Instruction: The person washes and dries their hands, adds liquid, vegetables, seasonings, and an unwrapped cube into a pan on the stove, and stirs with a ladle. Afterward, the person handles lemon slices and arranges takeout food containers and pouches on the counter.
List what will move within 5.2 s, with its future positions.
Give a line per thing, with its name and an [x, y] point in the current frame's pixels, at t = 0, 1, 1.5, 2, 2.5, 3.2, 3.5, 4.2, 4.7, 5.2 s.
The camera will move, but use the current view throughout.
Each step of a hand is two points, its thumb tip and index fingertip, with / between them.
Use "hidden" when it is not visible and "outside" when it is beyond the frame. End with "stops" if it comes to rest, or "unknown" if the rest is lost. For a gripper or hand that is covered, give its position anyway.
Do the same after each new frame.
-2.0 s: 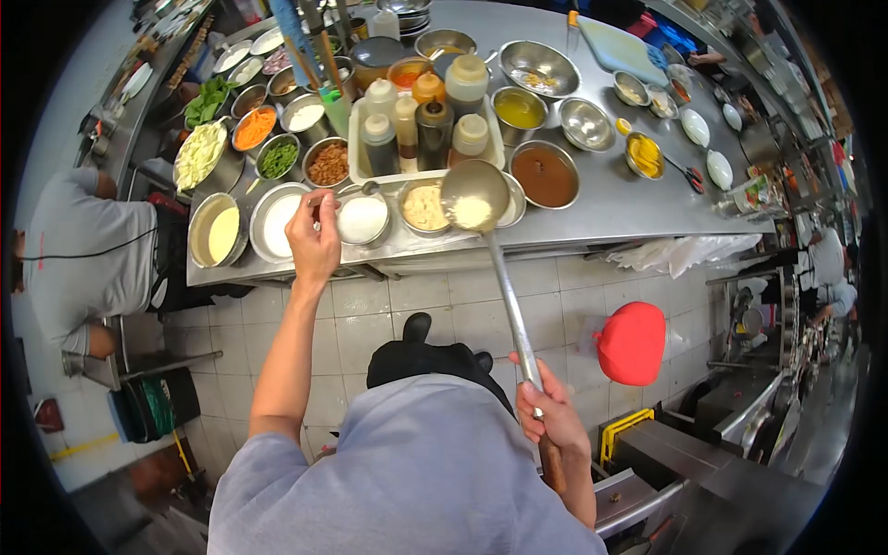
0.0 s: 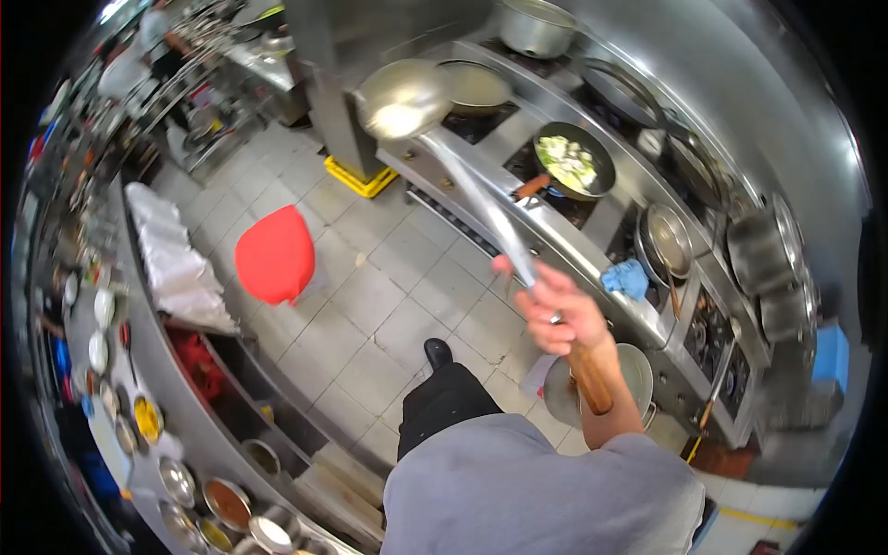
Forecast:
long steel ladle with wooden grip: [479, 201] [623, 184] [564, 178] [569, 184] [610, 188] [608, 216] hidden hidden hidden hidden
left hand: [273, 554]/outside [411, 354]/[407, 339] [476, 254]/[468, 241] [514, 178]/[507, 174] [500, 245]/[490, 222] [353, 425]/[351, 428] unknown
right hand: [539, 280]/[505, 262] [609, 226]/[619, 214] [596, 234]/[603, 219] [595, 236]/[601, 230] [604, 237]/[604, 232] [589, 251]/[607, 244] unknown

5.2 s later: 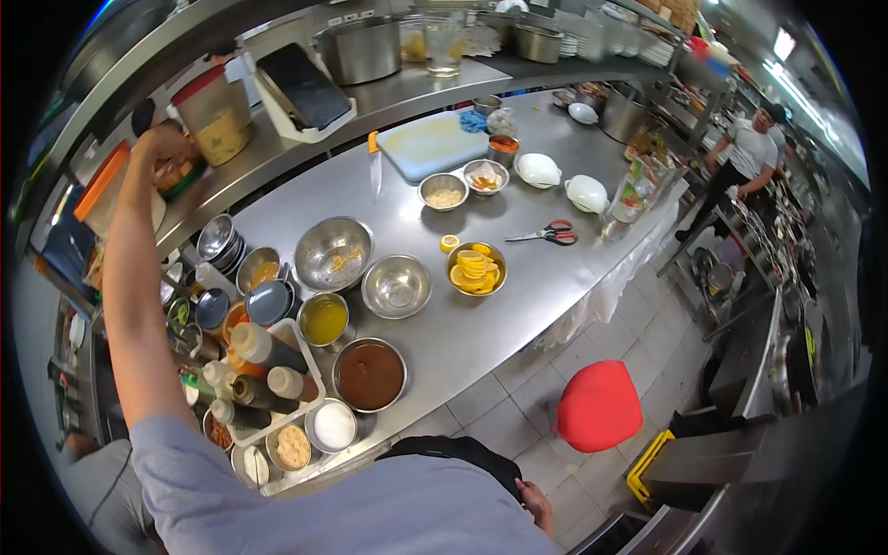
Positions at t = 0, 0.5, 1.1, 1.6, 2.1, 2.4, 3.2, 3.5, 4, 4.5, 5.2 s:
seasoning cube in yellow wrapper: hidden hidden [595, 423] [709, 483] [722, 513] [711, 514] [704, 464] [724, 449] [724, 500] outside outside
left hand: [187, 151]/[179, 154] [173, 131]/[168, 128] [585, 432]/[593, 422] [698, 486]/[716, 473] [720, 509]/[737, 497] [711, 511]/[728, 502] [708, 455]/[713, 437] [727, 440]/[731, 431] [730, 489]/[725, 489] outside unknown
right hand: [517, 476]/[519, 482] [515, 478]/[516, 483] [593, 442]/[599, 424] [707, 492]/[714, 479] [720, 515]/[726, 506] [711, 514]/[712, 505] [710, 467]/[708, 458] [728, 458]/[727, 450] [725, 510]/[732, 505] outside outside

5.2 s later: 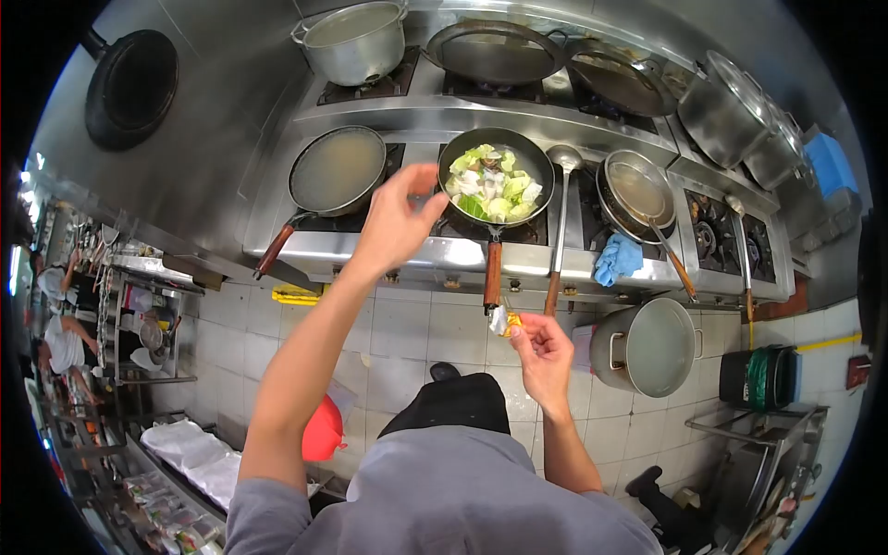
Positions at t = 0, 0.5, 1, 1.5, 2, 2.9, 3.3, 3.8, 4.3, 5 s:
seasoning cube in yellow wrapper: [506, 322] [328, 393] outside hidden hidden hidden hidden hidden hidden hidden
left hand: [444, 204]/[436, 176] [324, 416]/[309, 393] outside unknown
right hand: [516, 326]/[518, 316] [334, 386]/[333, 378] [300, 542]/[302, 543] [333, 488]/[330, 484] [322, 475]/[323, 454] [289, 388]/[313, 375] [265, 386]/[287, 378] [278, 405]/[297, 392] [269, 407]/[287, 402] [212, 389]/[225, 383]

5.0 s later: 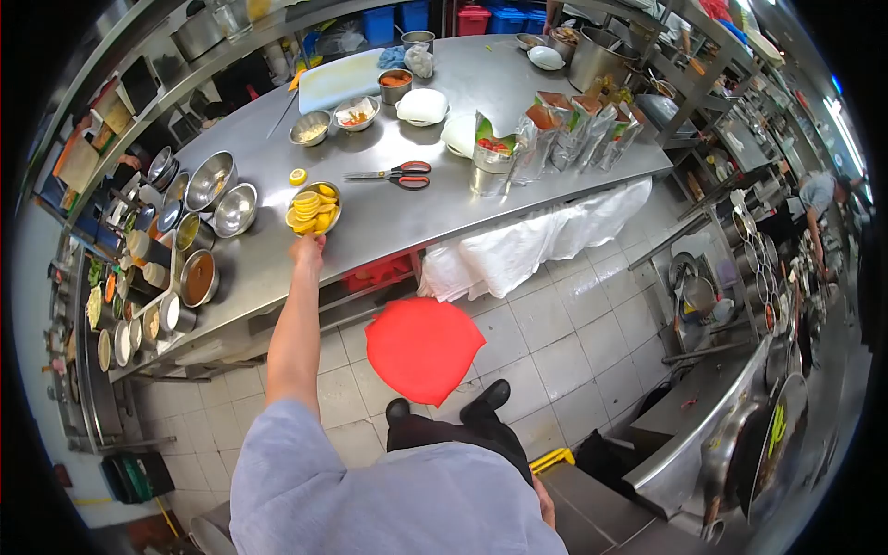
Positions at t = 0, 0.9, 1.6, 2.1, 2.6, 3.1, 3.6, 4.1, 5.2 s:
steel bowl of lemon slices: [314, 210] [408, 197] stops
red-handled scissors: [393, 175] [393, 175] [329, 179] [305, 172] [305, 172] [305, 172] [305, 172] [304, 173] [186, 256]
lemon end piece: [297, 176] [297, 176] [297, 176] [280, 180] [290, 199] [305, 199] [364, 208] [426, 219] hidden
left hand: [313, 226]/[311, 224] [357, 198]/[355, 188] [335, 206]/[330, 212] [284, 175]/[273, 166] [300, 185]/[280, 181] [325, 181]/[310, 176] [418, 170]/[412, 154] [321, 193]/[311, 197] [228, 405]/[228, 402]
right hand: [533, 469]/[526, 467] [583, 406]/[582, 408] [586, 309]/[587, 308] [593, 277]/[595, 278] [591, 307]/[593, 309] [521, 227]/[519, 217] [446, 199]/[442, 197] [535, 301]/[532, 300] [188, 292]/[191, 302]

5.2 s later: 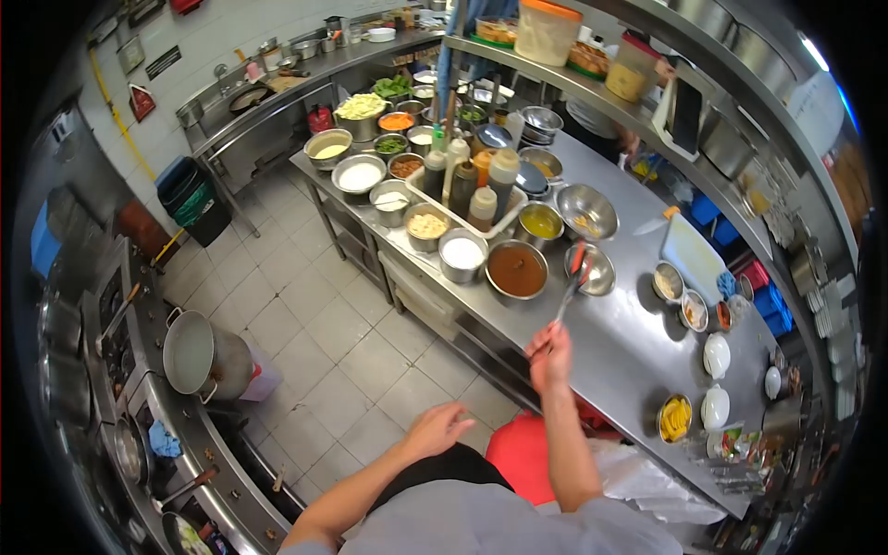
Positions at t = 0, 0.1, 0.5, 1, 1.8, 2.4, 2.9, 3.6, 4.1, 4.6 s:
red-handled scissors: [573, 280] [590, 231] [547, 112] hidden hidden hidden hidden hidden hidden hidden
left hand: [470, 421]/[464, 412] [431, 421]/[424, 410] [373, 446]/[361, 445] [392, 412]/[385, 417] [356, 414]/[354, 425] [407, 449]/[401, 446] [521, 528]/[517, 518] [602, 545]/[602, 540] [632, 526]/[630, 520] [635, 540]/[633, 533]
right hand: [560, 320]/[551, 327] [580, 261]/[569, 271] [546, 119]/[543, 126] [509, 92]/[507, 101] [583, 165]/[579, 162] [479, 545]/[460, 543] outside outside outside [681, 547]/[679, 544]

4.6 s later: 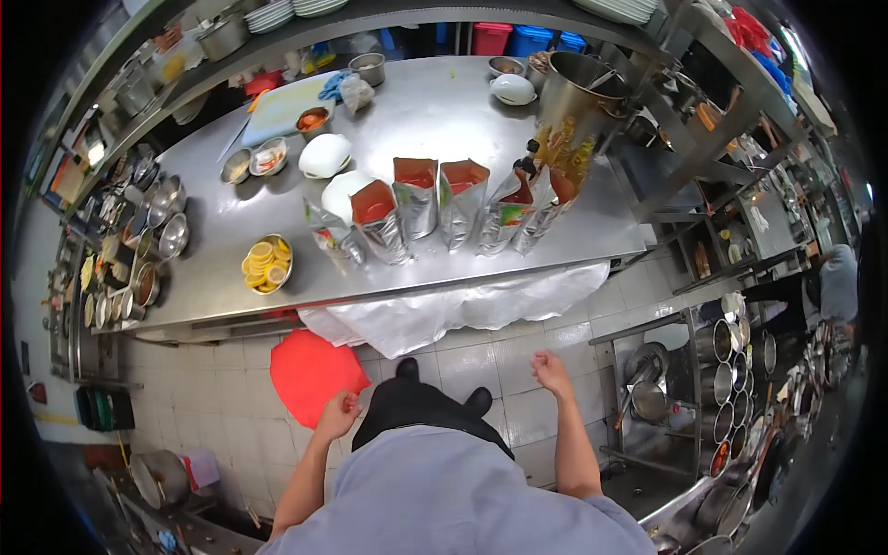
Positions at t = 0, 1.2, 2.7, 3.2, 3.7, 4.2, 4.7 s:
steel bowl of lemon slices: [266, 264] [266, 264] [266, 264] [268, 263] [269, 274] [413, 322] [600, 263]
white lidded takeout container: [346, 194] [351, 197] [392, 137] stops
left hand: [362, 404]/[355, 397] [341, 192]/[347, 201] [243, 200]/[244, 202] [265, 293]/[267, 293] [267, 297]/[268, 294] [393, 345]/[396, 341] [582, 271]/[581, 273]
right hand: [530, 358]/[534, 353] [465, 375]/[474, 377] [491, 400]/[491, 401] [485, 382]/[487, 381] [505, 434]/[504, 436] [534, 476]/[530, 478] [545, 486]/[541, 486]

